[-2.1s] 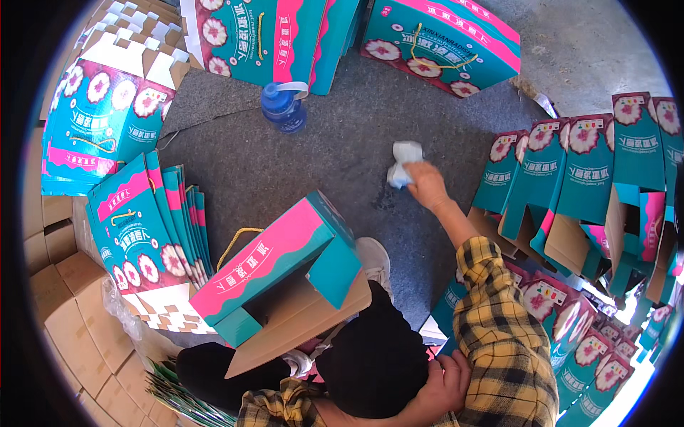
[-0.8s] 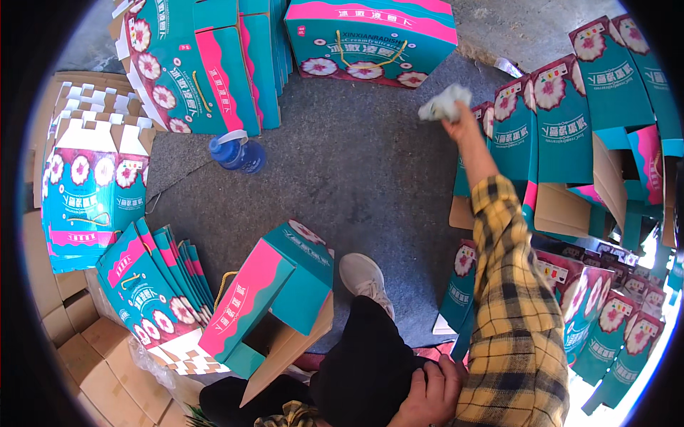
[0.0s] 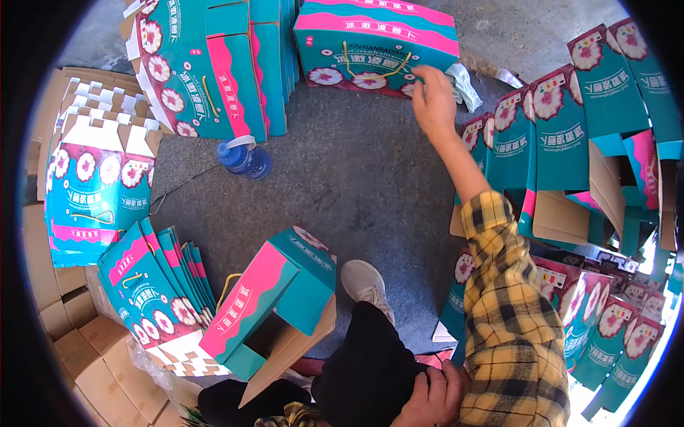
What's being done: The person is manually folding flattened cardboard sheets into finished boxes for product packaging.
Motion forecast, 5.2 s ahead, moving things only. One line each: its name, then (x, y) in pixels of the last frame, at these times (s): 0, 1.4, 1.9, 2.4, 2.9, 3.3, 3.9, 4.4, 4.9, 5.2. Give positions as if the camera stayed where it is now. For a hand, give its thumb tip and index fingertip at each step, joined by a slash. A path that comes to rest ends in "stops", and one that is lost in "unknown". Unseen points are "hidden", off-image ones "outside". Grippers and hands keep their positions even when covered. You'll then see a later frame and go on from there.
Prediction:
teal and pink cardboard gift box: (271, 311) (271, 311) (267, 322) (256, 383) (261, 355) (266, 317) (262, 301) (265, 296) (264, 292) (265, 290)
left hand: (452, 379)/(450, 367) (454, 409)/(448, 393) (446, 424)/(449, 421) outside (247, 407)/(221, 400) (253, 377)/(238, 368) (264, 373)/(257, 369) stops
right hand: (421, 81)/(419, 72) (381, 114)/(383, 95) (361, 308)/(351, 286) (343, 419)/(330, 392) (319, 413)/(307, 389) (275, 297)/(284, 271) (300, 287)/(313, 268) (310, 279)/(320, 254) (307, 271)/(320, 252) (317, 264)/(323, 246)

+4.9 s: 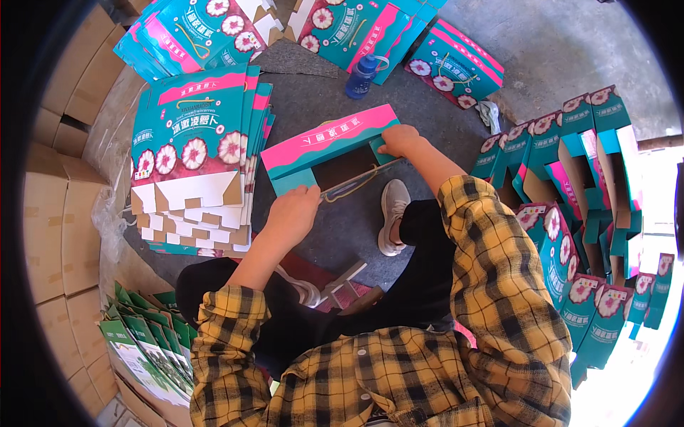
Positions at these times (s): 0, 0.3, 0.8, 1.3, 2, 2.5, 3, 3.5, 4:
left hand: (318, 199)/(312, 196) (317, 200)/(310, 196) (300, 205)/(289, 192) (300, 203)/(290, 195) (299, 204)/(287, 193) (301, 204)/(289, 192) stops
right hand: (379, 149)/(392, 143) (387, 149)/(393, 143) (389, 135)/(397, 137) (389, 137)/(400, 139) (400, 127)/(404, 131) (390, 139)/(390, 134) (392, 145)/(388, 138) (395, 141)/(389, 135) (399, 133)/(396, 133)

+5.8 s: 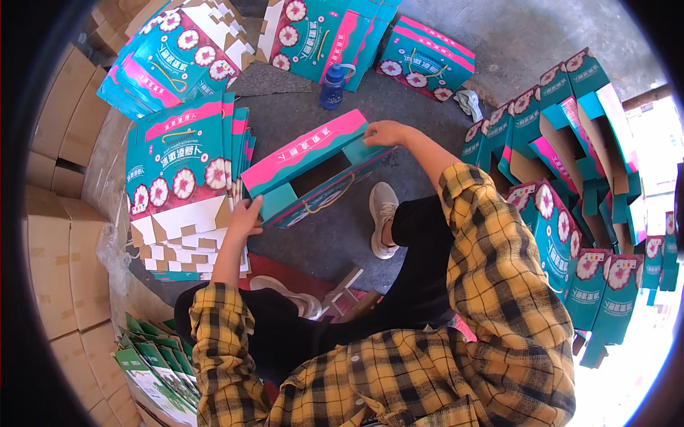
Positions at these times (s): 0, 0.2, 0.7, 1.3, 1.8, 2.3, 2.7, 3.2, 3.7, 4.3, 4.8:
teal and pink cardboard gift box: (313, 169) (314, 168) (331, 165) (416, 149) (421, 147) (426, 128) stops
small folding stool: (342, 294) (342, 294) (342, 294) (342, 294) (342, 294) (342, 294) (342, 294) (342, 294) (338, 296) (340, 300) (328, 304)
left hand: (256, 191)/(251, 198) (266, 193)/(259, 204) (267, 163)/(265, 186) (376, 162)/(363, 157) (373, 161)/(362, 154) (356, 231)/(349, 213) (355, 277)/(353, 256) (339, 279)/(335, 257) (278, 213)/(267, 199) (290, 202)/(280, 193) (308, 209)/(299, 197)
right hand: (361, 142)/(363, 135) (365, 145)/(364, 136) (390, 148)/(393, 136) (445, 195)/(451, 193) (432, 166)/(416, 173) (437, 141)/(426, 148) (415, 162)/(402, 171) (471, 155)/(459, 138) (343, 309)/(341, 310) (336, 329)/(340, 327) (320, 323)/(326, 328)

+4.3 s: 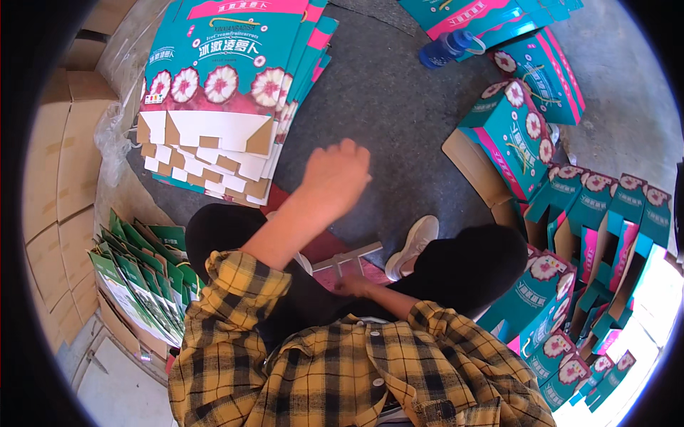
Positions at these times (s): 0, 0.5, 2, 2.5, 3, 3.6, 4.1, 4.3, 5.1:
teal and pink cardboard gift box: (219, 66) (219, 66) (219, 66) (219, 66) (219, 66) (219, 66) (215, 64) (212, 65) (237, 100)
small folding stool: (346, 264) (334, 264) (349, 285) stops
left hand: (360, 174)/(352, 157) (380, 194)/(375, 175) unknown
right hand: (332, 291)/(334, 288) (318, 281)/(321, 284) unknown

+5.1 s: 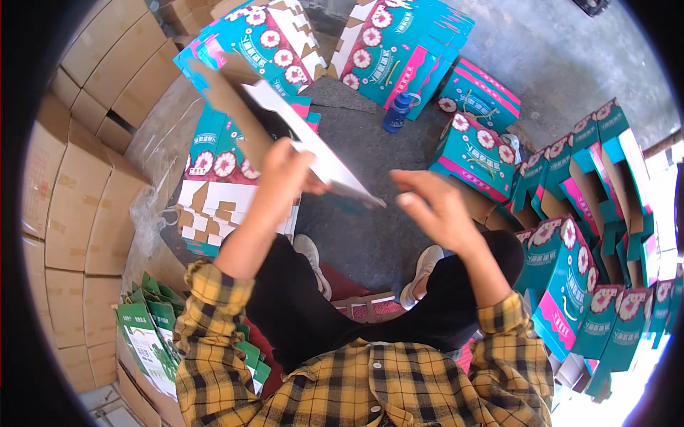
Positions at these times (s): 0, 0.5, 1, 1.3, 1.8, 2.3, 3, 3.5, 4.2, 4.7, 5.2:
teal and pink cardboard gift box: (283, 133) (401, 194) (415, 201) (410, 204) (410, 200) (409, 204) (416, 206) (411, 198) (408, 199) (407, 213) (402, 215)
left hand: (313, 149)/(315, 148) (407, 260)/(397, 255) (412, 250)/(400, 215) (395, 229)/(398, 194) (350, 255)/(376, 223) (378, 261)/(393, 227) (396, 283)/(392, 257) (376, 246)/(371, 242) (359, 246)/(363, 224) (337, 241)/(354, 225) (339, 245)/(356, 229)
right hand: (408, 197)/(405, 174) (418, 238)/(408, 219) (423, 221)/(419, 207) (417, 217)/(415, 210) (435, 170)/(428, 177) (436, 172)/(431, 178) (437, 172)/(430, 175) (436, 178)/(430, 182) (427, 205)/(419, 205) (462, 227)/(469, 211) (463, 184)/(448, 190)

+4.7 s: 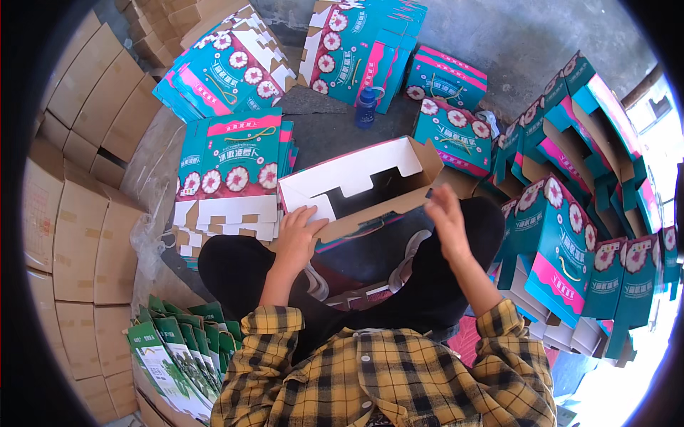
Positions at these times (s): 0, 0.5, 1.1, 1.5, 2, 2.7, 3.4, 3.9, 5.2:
teal and pink cardboard gift box: (357, 190) (355, 193) (352, 191) (350, 190) (351, 188) (353, 190) (339, 218) (352, 167) (353, 211)
left hand: (312, 235)/(325, 217) (314, 238)/(327, 221) (320, 221)/(307, 199) (318, 220)/(309, 193) (338, 230)/(330, 200) (340, 231)/(333, 208) (271, 199)/(286, 202) (275, 191)/(281, 181) (321, 214)/(308, 208)
right hand: (428, 200)/(434, 184) (420, 158)/(411, 168) (413, 163)/(411, 171) (397, 194)/(401, 152) (390, 205)/(379, 173) (387, 208)/(383, 188) (420, 148)/(408, 171) (430, 157)/(422, 160) (398, 201)/(397, 199)

